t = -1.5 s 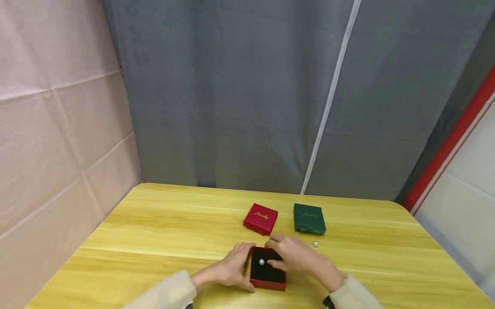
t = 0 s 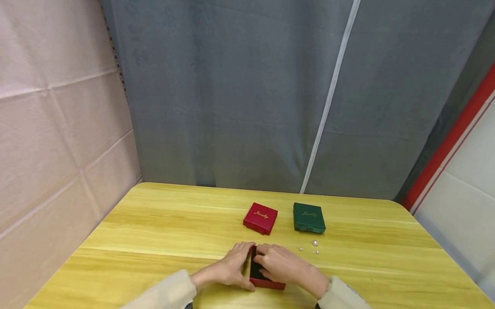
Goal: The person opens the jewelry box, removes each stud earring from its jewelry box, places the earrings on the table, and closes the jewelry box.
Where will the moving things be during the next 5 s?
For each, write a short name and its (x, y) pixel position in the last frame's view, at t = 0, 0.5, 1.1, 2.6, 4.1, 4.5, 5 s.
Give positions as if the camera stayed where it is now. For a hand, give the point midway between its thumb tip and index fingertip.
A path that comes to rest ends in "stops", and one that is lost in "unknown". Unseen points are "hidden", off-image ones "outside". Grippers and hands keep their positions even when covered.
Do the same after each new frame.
pearl stud earring: hidden hidden hidden (274, 249) (317, 237) (321, 240) (330, 243)
right hand: (257, 270) (259, 266) (259, 267) (272, 255) (316, 240) (322, 244) (331, 247)

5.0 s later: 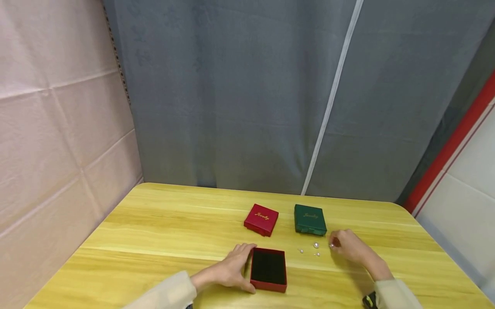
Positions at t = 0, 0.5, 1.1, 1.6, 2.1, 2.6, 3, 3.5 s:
right hand: (332, 250) (336, 251) (335, 250) (328, 241) (305, 227) (281, 215) (268, 214) (260, 218)

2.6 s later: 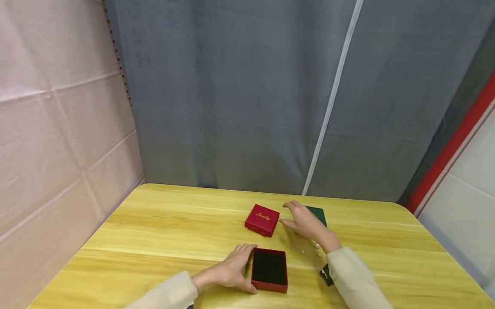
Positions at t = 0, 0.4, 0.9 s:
right hand: (282, 215) (269, 214) (261, 218)

